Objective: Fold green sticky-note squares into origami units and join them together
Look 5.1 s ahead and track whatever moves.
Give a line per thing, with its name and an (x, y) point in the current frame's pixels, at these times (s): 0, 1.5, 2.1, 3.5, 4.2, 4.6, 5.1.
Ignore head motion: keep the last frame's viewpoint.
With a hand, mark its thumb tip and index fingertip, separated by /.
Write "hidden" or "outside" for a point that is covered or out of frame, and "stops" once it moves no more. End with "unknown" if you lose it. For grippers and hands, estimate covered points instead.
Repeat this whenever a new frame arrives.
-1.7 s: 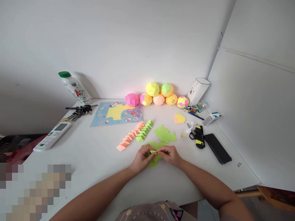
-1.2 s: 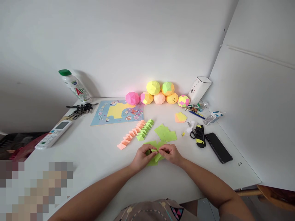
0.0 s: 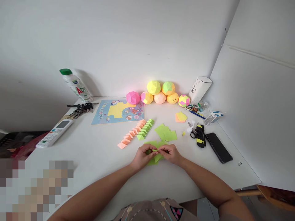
left hand: (157, 152)/(155, 150) (156, 152)/(156, 151) (154, 149)/(154, 150) (156, 152)/(155, 155) (153, 147)/(152, 144) (154, 148)/(154, 144) (153, 150)/(152, 148)
right hand: (159, 152)/(157, 153) (159, 152)/(158, 154) (161, 151)/(162, 154) (162, 153)/(163, 154) (162, 148)/(160, 147) (163, 147)/(161, 147) (161, 151)/(159, 148)

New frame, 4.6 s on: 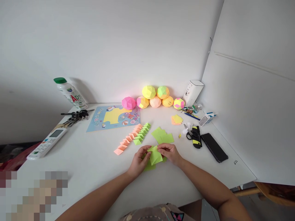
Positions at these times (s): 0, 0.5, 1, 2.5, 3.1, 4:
right hand: (160, 150)/(158, 150) (158, 154)/(155, 151) (157, 155)/(155, 152) stops

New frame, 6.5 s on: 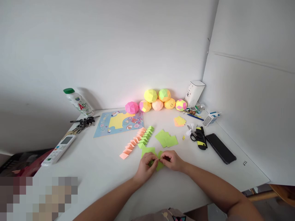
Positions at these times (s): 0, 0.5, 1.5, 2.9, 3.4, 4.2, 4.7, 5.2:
folded green paper unit: (159, 162) (159, 162) (139, 159) (148, 166) (147, 167) (156, 160) (152, 157) (154, 164)
loose bunch of green paper squares: (151, 153) (151, 153) (166, 137) (166, 140) stops
left hand: (158, 159)/(158, 163) (158, 159)/(157, 163) (138, 160)/(141, 161) (146, 163)/(145, 167) (147, 164)/(145, 169) (155, 159)/(156, 159) (153, 161)/(156, 163) (154, 162)/(155, 161)
right hand: (160, 160)/(163, 162) (160, 159)/(163, 162) (163, 154)/(160, 153) unknown

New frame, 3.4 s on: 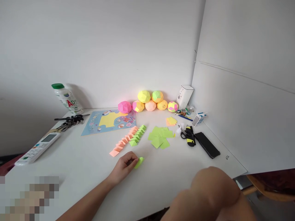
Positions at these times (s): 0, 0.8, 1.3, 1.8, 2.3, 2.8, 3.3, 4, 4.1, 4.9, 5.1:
folded green paper unit: (139, 163) (148, 155) (145, 152) (146, 159) (147, 161) (147, 164) (147, 166) (144, 157) stops
left hand: (139, 159)/(137, 164) (147, 154)/(148, 154) (145, 155)/(148, 159) (146, 157)/(147, 157) (146, 157)/(148, 162) (147, 158)/(150, 164) (147, 159)/(148, 168) (142, 153)/(144, 157) stops

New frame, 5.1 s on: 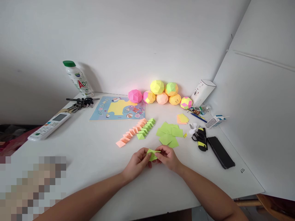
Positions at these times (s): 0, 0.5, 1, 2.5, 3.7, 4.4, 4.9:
folded green paper unit: (153, 154) (153, 153) (154, 155) (153, 152) (153, 155) (153, 153) (154, 146)
left hand: (151, 153)/(152, 156) (151, 153)/(150, 155) (150, 153)/(146, 154) (151, 155)/(152, 151) (153, 156)/(153, 152) (151, 154)/(151, 150) (150, 156)/(155, 146)
right hand: (156, 154)/(156, 153) (156, 154)/(157, 154) (162, 153)/(160, 155) (161, 154)/(155, 151) (161, 153)/(155, 150) (160, 155)/(156, 155) (160, 153)/(159, 145)

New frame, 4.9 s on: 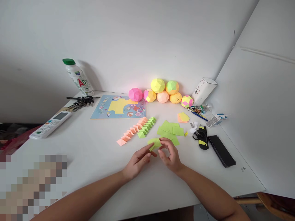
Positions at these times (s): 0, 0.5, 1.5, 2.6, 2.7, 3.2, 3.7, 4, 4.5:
folded green paper unit: (154, 144) (155, 148) (153, 154) stops
left hand: (151, 154)/(156, 145) (150, 155)/(152, 163) (152, 154)/(155, 149) (153, 155)/(156, 150) (153, 155)/(156, 150) (153, 155)/(156, 151) (154, 156)/(156, 151) (153, 156)/(155, 152) (152, 153)/(151, 155)
right hand: (160, 152)/(160, 143) (162, 146)/(161, 144) (158, 152)/(156, 150) (157, 154)/(155, 152) (157, 154)/(155, 152) (157, 155)/(155, 153) (156, 156)/(154, 154) (156, 156)/(153, 154) (154, 157)/(153, 151)

